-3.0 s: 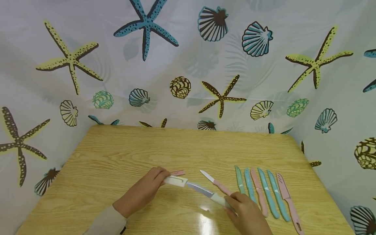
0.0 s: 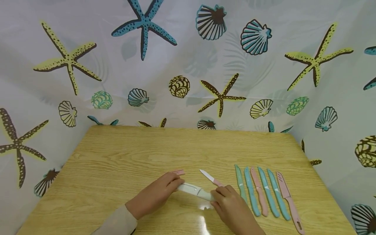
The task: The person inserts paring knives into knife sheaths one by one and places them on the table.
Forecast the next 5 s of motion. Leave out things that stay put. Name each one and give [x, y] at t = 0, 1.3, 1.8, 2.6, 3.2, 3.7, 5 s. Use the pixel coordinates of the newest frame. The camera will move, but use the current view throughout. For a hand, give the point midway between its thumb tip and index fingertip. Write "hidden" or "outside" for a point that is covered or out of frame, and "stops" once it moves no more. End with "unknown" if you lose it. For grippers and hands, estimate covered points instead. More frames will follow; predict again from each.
cream-handled paring knife: [203, 194] hidden hidden [304, 209] stops
cream knife sheath: [187, 188] hidden hidden [295, 188] stops
small pink knife sheath: [177, 173] [177, 173] [177, 173] [177, 173] [177, 174] [179, 172] [182, 183]
left hand: [183, 181] [175, 170] [175, 170] [177, 171] [176, 170] [180, 171] [181, 181]

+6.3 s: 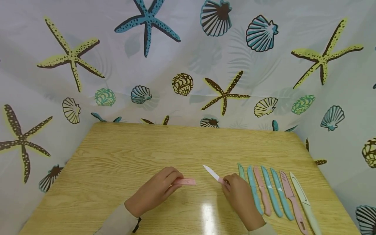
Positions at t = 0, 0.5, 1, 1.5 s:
small pink-handled paring knife: [222, 181] [219, 190] [217, 194] hidden
right hand: [222, 181] [220, 189] [219, 192] unknown

